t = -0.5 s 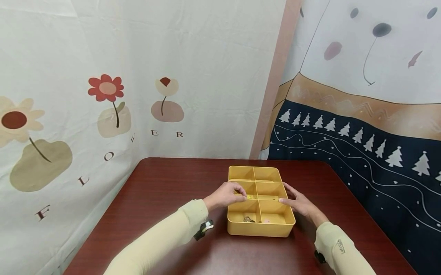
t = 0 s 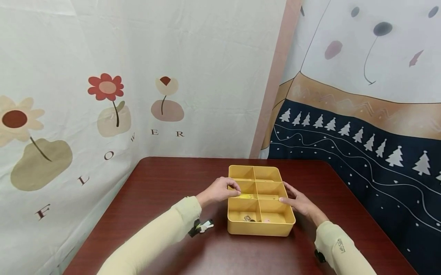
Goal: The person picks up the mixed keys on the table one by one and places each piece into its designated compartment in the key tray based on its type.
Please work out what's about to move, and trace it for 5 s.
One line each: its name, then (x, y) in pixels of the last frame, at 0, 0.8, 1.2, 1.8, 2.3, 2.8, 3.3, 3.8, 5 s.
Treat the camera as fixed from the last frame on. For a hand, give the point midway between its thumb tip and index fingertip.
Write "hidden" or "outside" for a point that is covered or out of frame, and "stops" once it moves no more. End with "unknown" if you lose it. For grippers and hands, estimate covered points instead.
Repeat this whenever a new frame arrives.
black and silver key bunch: (207, 225) (207, 225) (207, 225) (207, 225) (207, 226) (207, 226) (209, 220) (207, 214) (219, 200)
left hand: (234, 194) (209, 202) (199, 214) (195, 229) (195, 232) (195, 232) (197, 224) (201, 209) (213, 194)

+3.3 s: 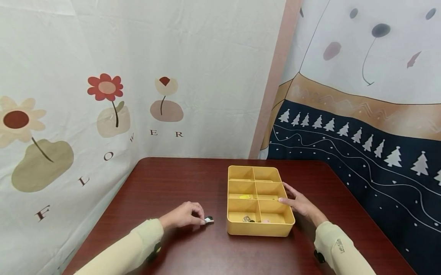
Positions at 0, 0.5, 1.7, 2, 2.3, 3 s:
black and silver key bunch: (208, 220) (207, 214) (219, 200) (224, 198) (231, 197) (242, 204)
left hand: (197, 225) (201, 209) (213, 194) (219, 192) (226, 191) (237, 198)

